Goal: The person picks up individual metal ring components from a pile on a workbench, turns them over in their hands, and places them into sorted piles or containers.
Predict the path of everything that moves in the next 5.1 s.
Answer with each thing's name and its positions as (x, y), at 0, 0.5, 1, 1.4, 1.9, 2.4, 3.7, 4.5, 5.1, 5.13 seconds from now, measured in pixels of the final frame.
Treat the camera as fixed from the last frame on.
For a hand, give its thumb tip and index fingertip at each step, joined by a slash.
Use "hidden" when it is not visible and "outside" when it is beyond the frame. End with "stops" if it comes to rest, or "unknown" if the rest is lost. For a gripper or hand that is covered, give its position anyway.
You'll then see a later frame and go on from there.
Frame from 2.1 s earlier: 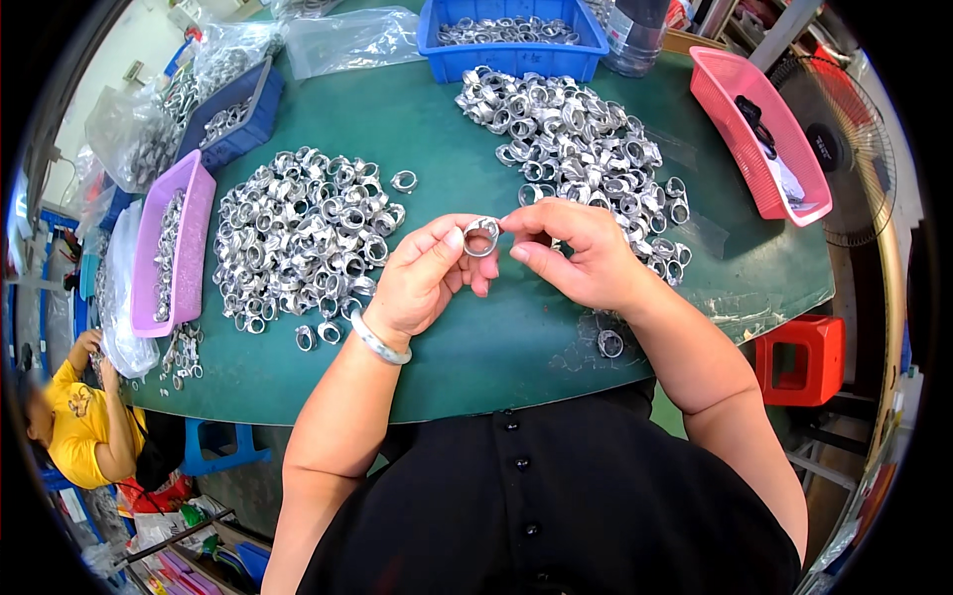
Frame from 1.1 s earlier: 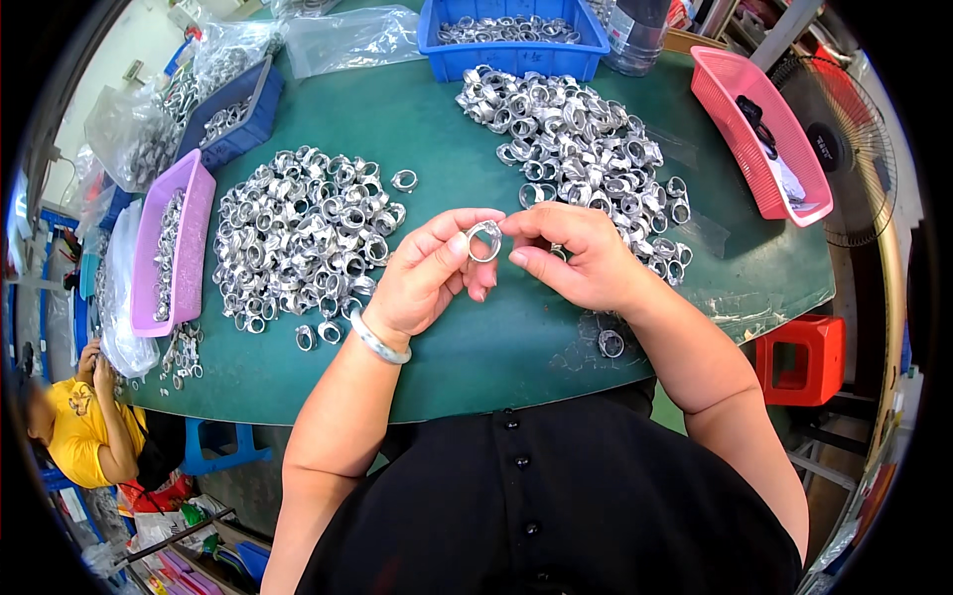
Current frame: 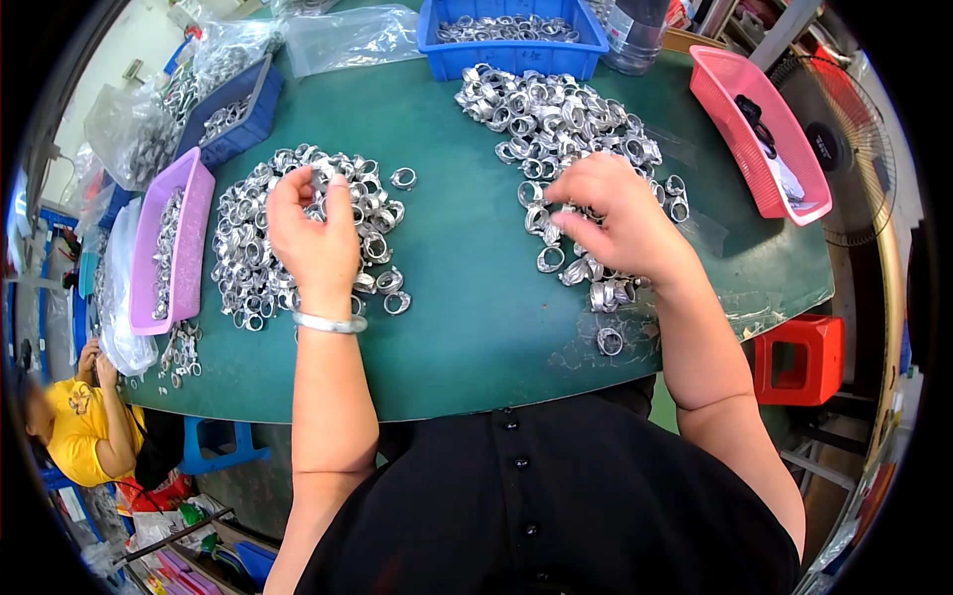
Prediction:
silver metal ring: (551, 259) (537, 263) (490, 240) (489, 244) (491, 245) (496, 243) (501, 242) (489, 240) (446, 201) (425, 188)
left hand: (342, 182)/(315, 169) (410, 203)/(400, 179) (498, 252)/(505, 248) (499, 265)/(487, 232) (504, 264)/(487, 218) (498, 261)/(486, 222) (497, 263)/(492, 225) (492, 263)/(483, 220) (446, 222)/(430, 197) (430, 209)/(411, 187)
right hand: (563, 218)/(557, 197) (547, 269)/(552, 265) (510, 264)/(503, 239) (513, 256)/(502, 234) (514, 254)/(506, 233) (514, 253)/(505, 224) (525, 236)/(519, 226) (524, 246)/(520, 241) (550, 203)/(540, 195) (556, 194)/(545, 186)

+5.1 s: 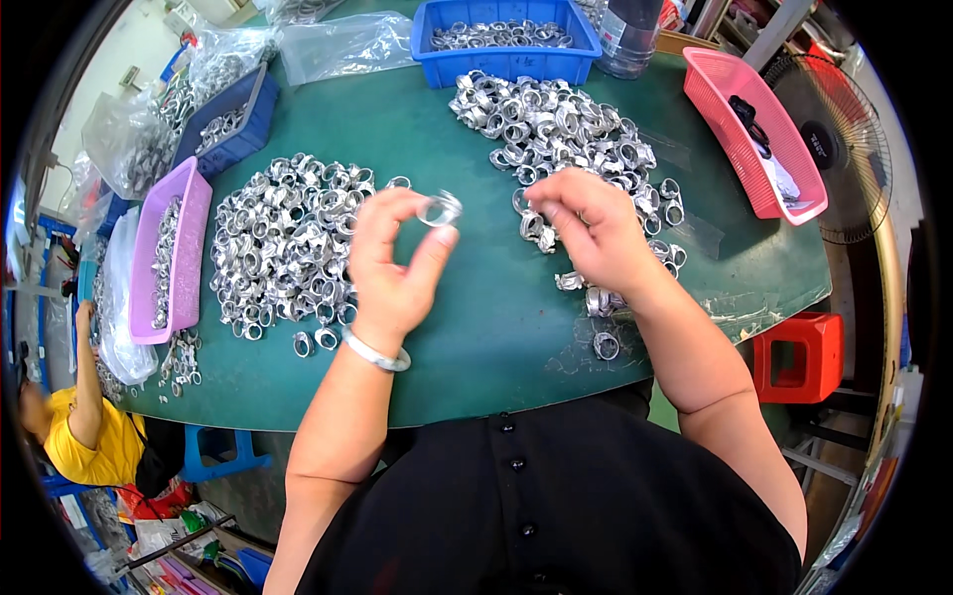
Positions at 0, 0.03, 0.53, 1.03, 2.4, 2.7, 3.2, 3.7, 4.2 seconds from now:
silver metal ring: (439, 210) (418, 197) (400, 180) (382, 163) stops
left hand: (440, 231)/(424, 206) (424, 218)/(405, 197) (379, 203)/(354, 179) (491, 271)/(482, 234) (490, 270)/(484, 226) stops
right hand: (543, 209)/(533, 202) (550, 201)/(538, 193) (532, 244)/(524, 194) (518, 278)/(483, 240) (514, 261)/(507, 242) (514, 260)/(508, 240) (514, 260)/(509, 247) (511, 263)/(501, 232) (511, 261)/(504, 233)

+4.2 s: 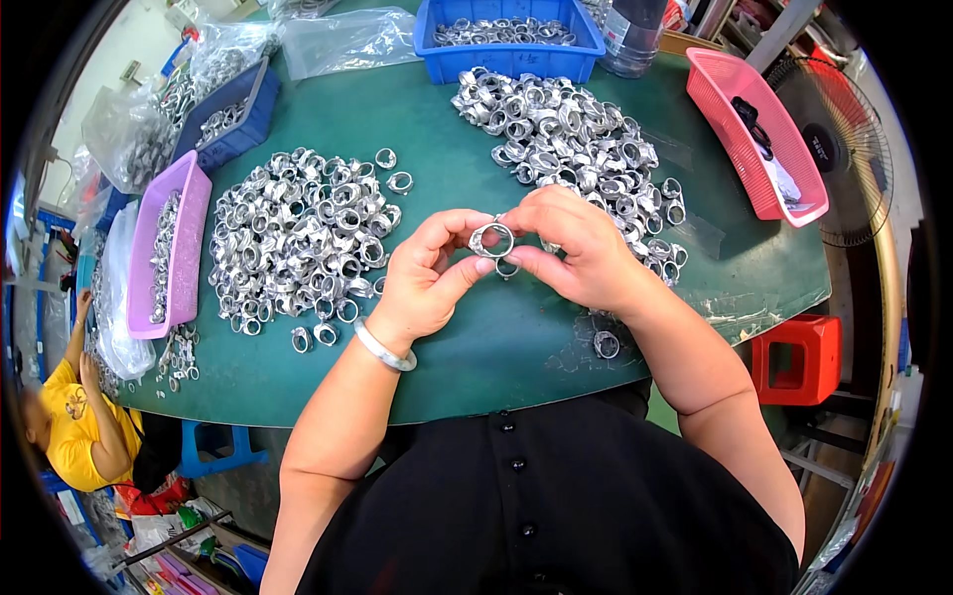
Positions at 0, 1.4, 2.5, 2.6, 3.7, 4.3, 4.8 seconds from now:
silver metal ring: (491, 239) (490, 245) (402, 191) (327, 197) hidden hidden hidden
left hand: (487, 266)/(487, 221) (491, 262)/(490, 222) (405, 206)/(387, 191) (342, 196)/(315, 189) (497, 264)/(487, 226) (496, 262)/(487, 224) (489, 258)/(484, 225)
right hand: (514, 258)/(508, 229) (514, 261)/(506, 231) (521, 240)/(510, 218) (527, 241)/(504, 225) (512, 256)/(495, 220) stops

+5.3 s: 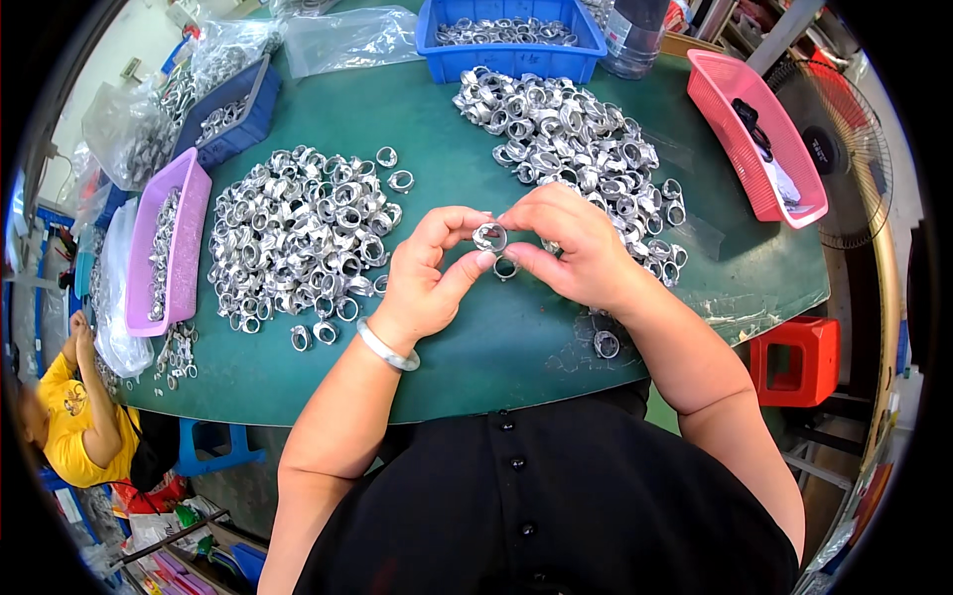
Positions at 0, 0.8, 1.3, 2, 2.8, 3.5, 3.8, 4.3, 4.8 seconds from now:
silver metal ring: (490, 238) (494, 241) (490, 244) (475, 229) (475, 228) (481, 234) (479, 234) (328, 195) hidden
silver metal ring: (505, 266) (505, 266) (505, 266) (505, 266) (505, 266) (506, 267) (506, 266) (508, 270) (501, 247)
left hand: (491, 258)/(485, 221) (491, 259)/(488, 222) (494, 263)/(488, 219) (472, 246)/(483, 208) (473, 245)/(480, 211) (478, 254)/(483, 217) (478, 256)/(485, 219) (344, 195)/(320, 187) (487, 246)/(485, 251)
right hand: (511, 253)/(504, 227) (513, 252)/(510, 230) (511, 256)/(504, 231) (520, 236)/(515, 216) (514, 282)/(498, 245) (518, 282)/(509, 261) (520, 279)/(510, 259) (523, 278)/(513, 259) (514, 263)/(507, 238)

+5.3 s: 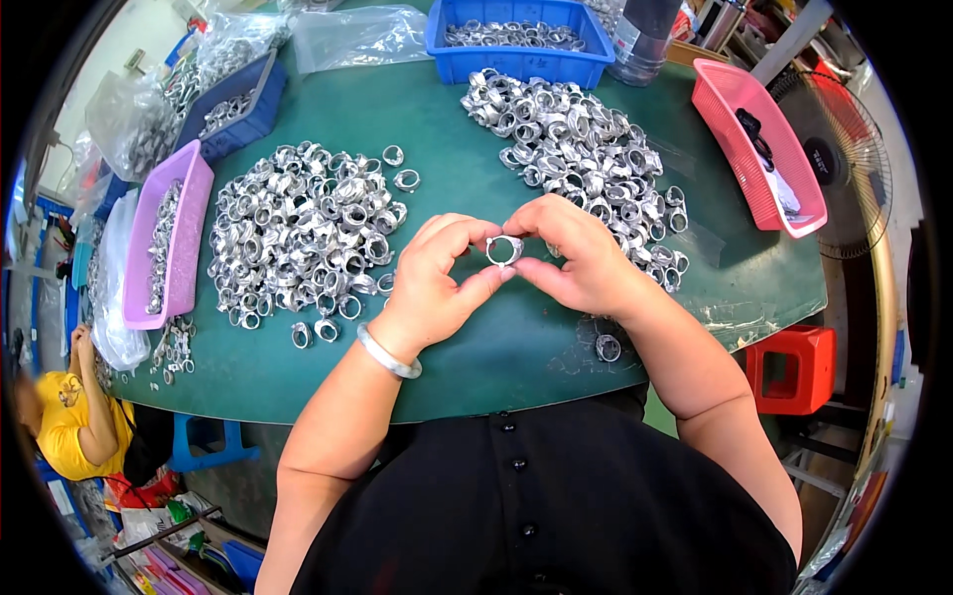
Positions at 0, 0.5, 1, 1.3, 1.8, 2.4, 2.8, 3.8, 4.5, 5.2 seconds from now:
left hand: (501, 272)/(498, 234) (507, 272)/(499, 234) (502, 271)/(497, 234) (498, 268)/(492, 234) (500, 271)/(504, 224) (482, 248)/(495, 217) (471, 238)/(494, 224) (461, 228)/(493, 233) (355, 194)/(352, 185) (392, 193)/(381, 178)
right hand: (518, 269)/(512, 235) (519, 265)/(514, 241) (519, 266)/(515, 243) (520, 263)/(514, 237) (520, 264)/(514, 235) (523, 259)/(512, 227) (522, 260)/(513, 232) (518, 264)/(518, 251) (524, 137)/(511, 96) (462, 114)/(466, 92)

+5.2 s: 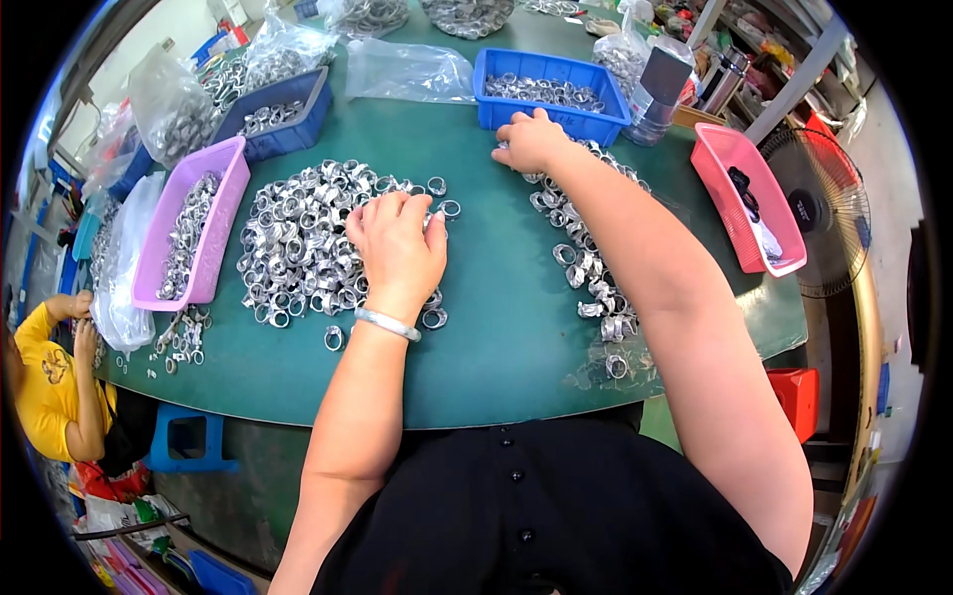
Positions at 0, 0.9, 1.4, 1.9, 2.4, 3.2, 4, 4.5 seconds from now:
silver metal ring: hidden hidden (517, 297) (523, 320) (536, 309) (526, 310) stops
handful of silver metal rings: (517, 149) (545, 236) (558, 242) stops
left hand: (436, 218)/(429, 203) (463, 243)/(455, 208) (447, 239)/(442, 213) (478, 278)/(485, 250) (522, 314)/(523, 292) (533, 329)/(517, 283) (522, 341)/(494, 256) (522, 335)/(517, 300)
right hand: (494, 158)/(498, 138) (533, 250)/(519, 232) (525, 299)/(517, 292) (530, 325)/(523, 316) (540, 318)/(535, 301) (539, 318)/(527, 287) (537, 333)/(530, 304) (533, 330)/(536, 303)

